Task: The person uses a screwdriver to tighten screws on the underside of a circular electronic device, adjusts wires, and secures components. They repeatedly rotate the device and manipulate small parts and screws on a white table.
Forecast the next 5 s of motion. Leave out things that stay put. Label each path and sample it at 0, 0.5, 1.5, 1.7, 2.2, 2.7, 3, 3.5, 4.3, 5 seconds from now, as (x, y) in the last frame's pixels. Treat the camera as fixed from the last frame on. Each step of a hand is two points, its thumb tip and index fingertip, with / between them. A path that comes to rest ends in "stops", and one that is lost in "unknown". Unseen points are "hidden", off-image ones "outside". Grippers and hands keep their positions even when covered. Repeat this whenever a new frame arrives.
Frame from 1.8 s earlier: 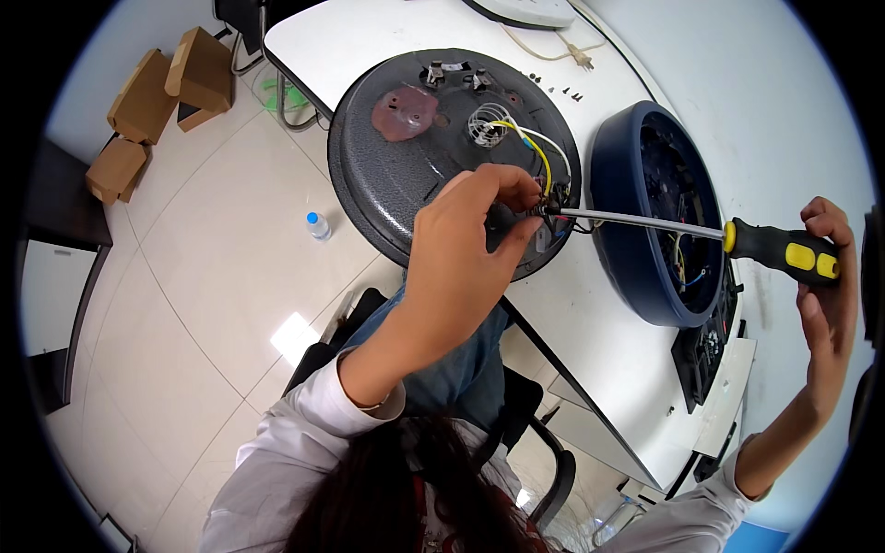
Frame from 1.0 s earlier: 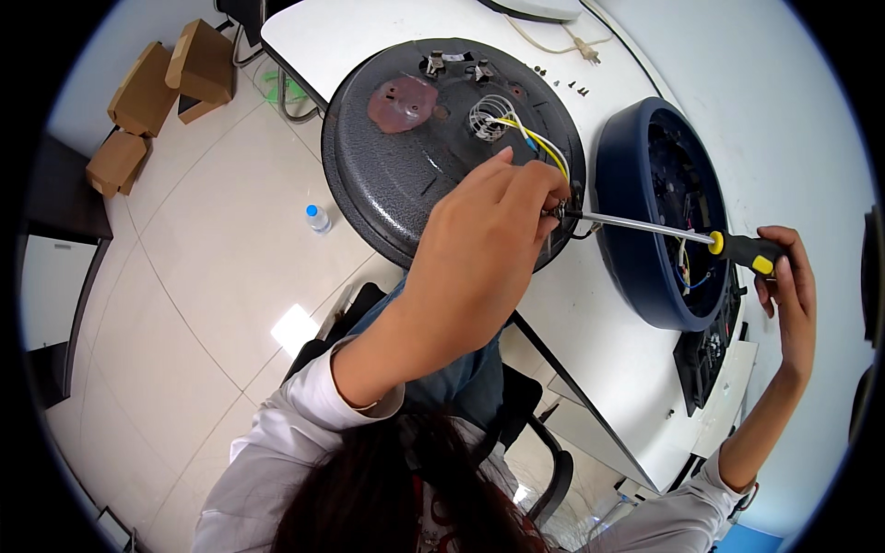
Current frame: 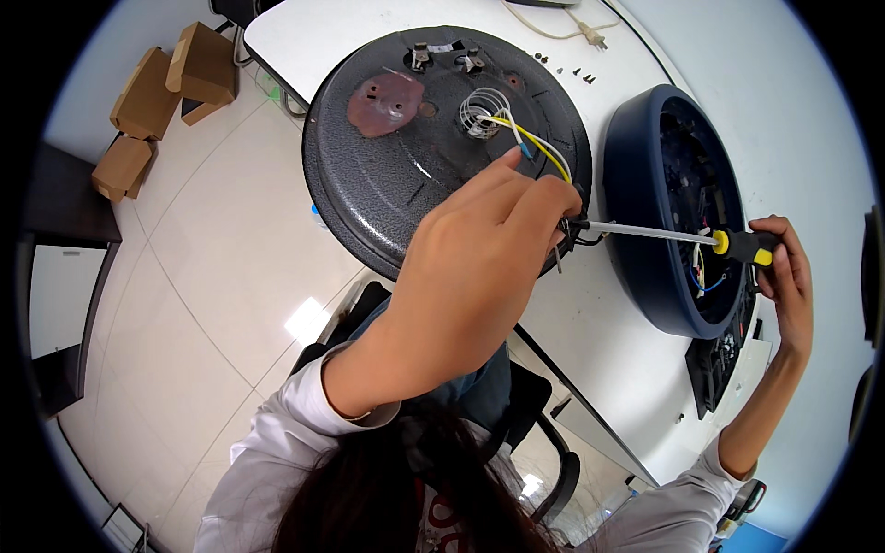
black and yellow screwdriver: (716, 242) (721, 226) (713, 267) (703, 262) (708, 264) (721, 252) (715, 185) (689, 154) (741, 145) (730, 244)
small wired thermostat switch: (570, 225) (570, 208) (549, 218) (551, 220) (550, 217) (543, 227) (541, 222) (556, 220) (547, 201) (529, 197)
left hand: (546, 229)/(566, 209) (546, 204)/(568, 185) (528, 230)/(522, 212) (529, 233)/(525, 215) (530, 233)/(525, 214) (520, 233)/(520, 220) (519, 235)/(518, 217) (539, 235)/(538, 217) (521, 212)/(526, 192) (547, 227)/(523, 184)
right hand: (776, 246)/(756, 227) (790, 246)/(777, 214) (779, 307)/(777, 270) (772, 304)/(772, 266) (770, 309)/(775, 272) (796, 299)/(788, 275) (813, 170)/(782, 118) (788, 115)/(742, 26) unknown

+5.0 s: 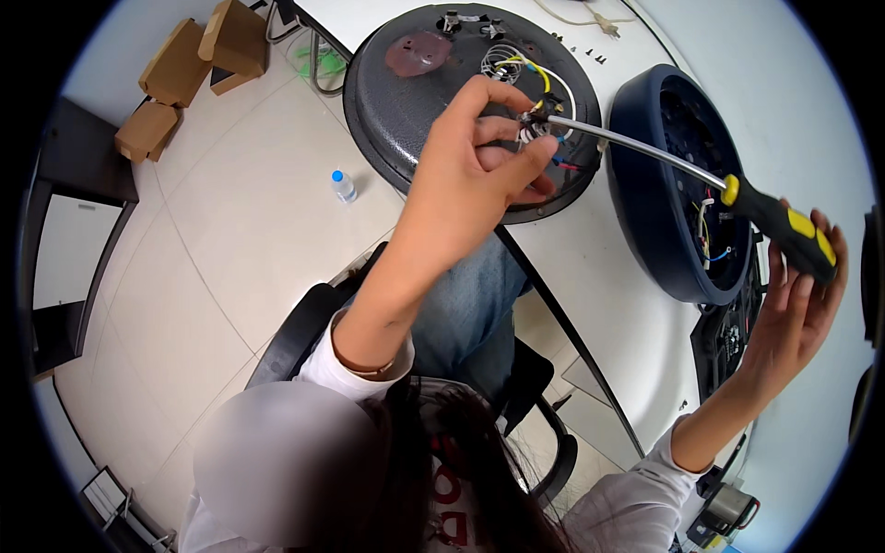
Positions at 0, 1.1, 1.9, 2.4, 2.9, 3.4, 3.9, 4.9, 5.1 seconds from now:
black and yellow screwdriver: (727, 189) (678, 224) (678, 247) (674, 252) (669, 255) (670, 254) (669, 267) stops
small wired thermostat switch: (538, 122) (514, 98) (521, 111) (524, 114) (523, 117) (515, 122) stops
left hand: (553, 145)/(533, 114) (487, 124)/(489, 89) (484, 151)/(502, 116) (487, 147)/(504, 116) (483, 162)/(510, 126) (485, 148)/(493, 127) (488, 153)/(497, 127) (490, 159)/(504, 136) (489, 161)/(504, 138)
right hand: (807, 274)/(829, 227) (711, 287)/(743, 260) (737, 297)/(717, 269) (719, 293)/(714, 266) (711, 298)/(712, 269) (710, 309)/(711, 279) (680, 327)/(720, 290) (708, 298)/(697, 287) (667, 334)/(714, 277)

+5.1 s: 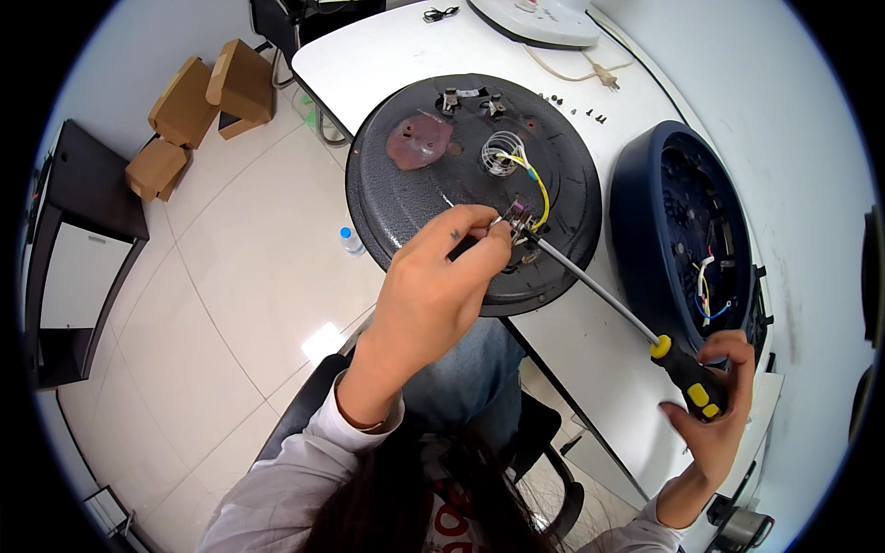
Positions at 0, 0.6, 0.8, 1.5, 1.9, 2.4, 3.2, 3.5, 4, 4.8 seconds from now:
black and yellow screwdriver: (660, 346) (645, 353) (660, 348) (613, 373) (587, 383) (594, 384) (589, 370) (602, 371) (620, 393) (616, 390)
small wired thermostat switch: (519, 225) (515, 225) (519, 230) (518, 230) (512, 230) (506, 229) (509, 227) (510, 222) (480, 224) (509, 238)
left hand: (492, 257)/(507, 237) (495, 246)/(500, 229) (501, 251)/(505, 235) (489, 242)/(502, 226) (483, 239)/(501, 218) (479, 246)/(491, 224) (477, 240)/(491, 224) (477, 236)/(489, 220) (471, 235)/(474, 200) (486, 256)/(480, 226)
right hand: (661, 404)/(709, 351) (646, 420)/(689, 369) (663, 403)/(702, 368) (667, 384)/(627, 385) (626, 399)/(605, 394) (642, 420)/(604, 399) (633, 402)/(594, 392) (646, 390)/(597, 410) (616, 431)/(624, 404) (621, 428)/(636, 401)

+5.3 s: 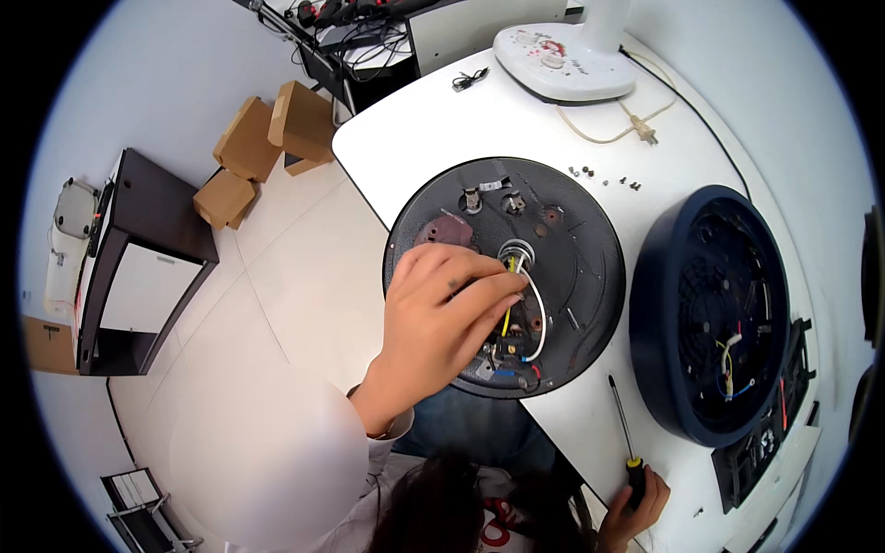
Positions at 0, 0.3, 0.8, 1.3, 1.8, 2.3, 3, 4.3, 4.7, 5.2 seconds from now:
black and yellow screwdriver: (633, 462) (637, 468) (642, 444) (643, 450) (642, 452) (643, 450) (643, 452) (673, 454) (679, 475) (679, 475)
white wire with blue terminal: (520, 265) (490, 249) (492, 235) (489, 228) (494, 224) (525, 287) stops
left hand: (502, 294)/(512, 277) (469, 266)/(470, 246) (462, 244)/(466, 227) (461, 231)/(467, 209) (465, 225)/(473, 209) (464, 232)/(476, 208) (464, 214)/(469, 190) (451, 213)/(452, 194) (429, 235)/(434, 220) (426, 272)/(425, 261)
right hand: (628, 484)/(648, 469) (626, 499)/(651, 481) (643, 483)/(653, 475) (639, 487)/(652, 481) (639, 491)/(657, 482) (635, 495)/(655, 481) (635, 487)/(652, 471) (642, 489)/(661, 469) (666, 490)/(685, 472) (720, 393)/(734, 364)

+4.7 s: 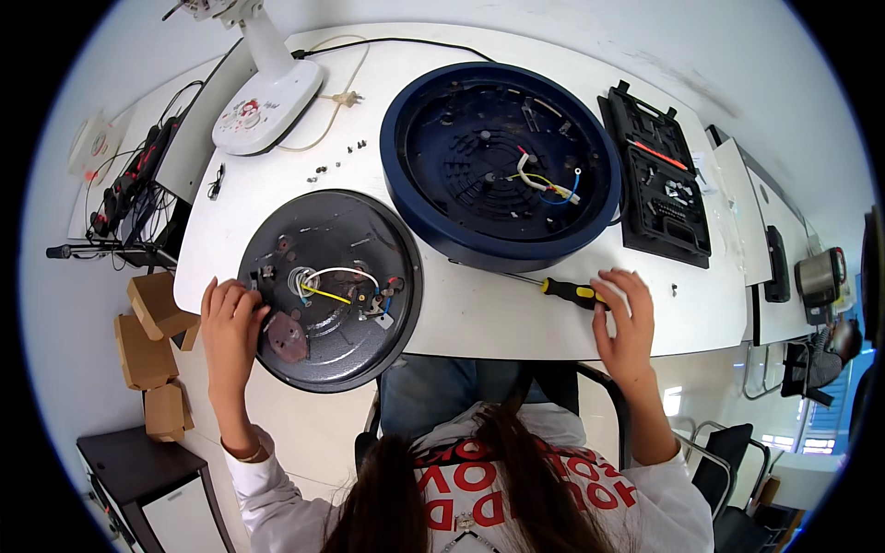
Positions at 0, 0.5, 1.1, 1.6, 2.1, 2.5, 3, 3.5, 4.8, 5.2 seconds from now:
left hand: (260, 309)/(253, 298) (277, 332)/(267, 326) (287, 343)/(277, 336) stops
right hand: (603, 307)/(596, 282) (569, 204)/(557, 175) (563, 189)/(561, 174) (523, 233)/(514, 202) (351, 299)/(307, 255) (312, 302)/(270, 263) (463, 344)/(440, 311) (442, 363)/(416, 320) (328, 291)/(306, 278) (330, 289)/(301, 275)

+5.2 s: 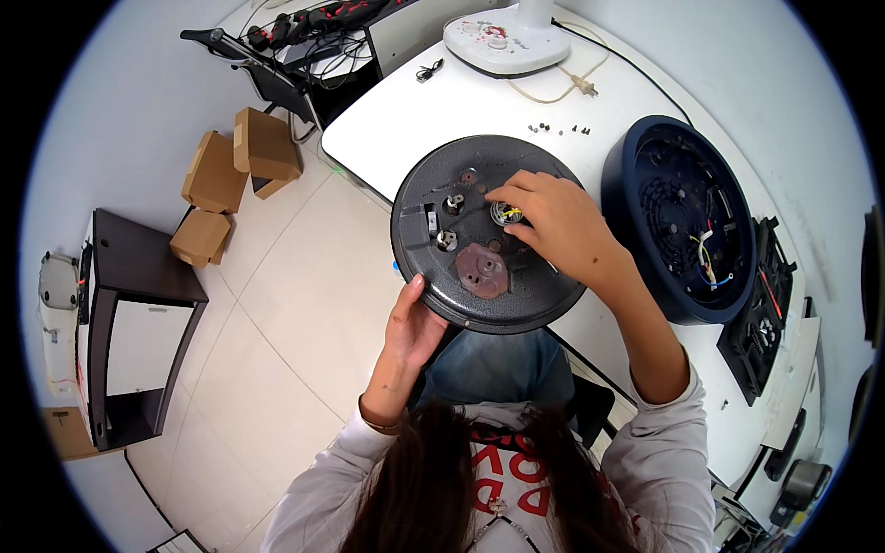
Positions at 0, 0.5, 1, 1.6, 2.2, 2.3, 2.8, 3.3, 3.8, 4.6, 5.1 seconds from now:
small screw: (531, 127) (531, 127) (531, 127) (531, 127) (531, 127) (531, 127) (531, 127) (531, 127) (534, 128) (499, 111) (433, 266)
left hand: (415, 276)/(444, 255) (445, 277)/(444, 256) (436, 283)/(436, 259) (394, 269)/(410, 250) (438, 295)/(441, 272) (437, 295)/(440, 272) (436, 302)/(442, 283) (371, 276)/(363, 256) (529, 127)/(537, 116) (497, 111)/(494, 110) (419, 259)/(437, 257)
right hand: (514, 227)/(498, 199) (515, 232)/(495, 189) (681, 347)/(699, 311) (729, 440)/(734, 434) (717, 403)/(720, 401) (717, 403)/(720, 401) (719, 400)/(724, 394) (721, 402)/(725, 397) (720, 404)/(734, 397) (758, 402)/(770, 395) (449, 289)/(443, 254)

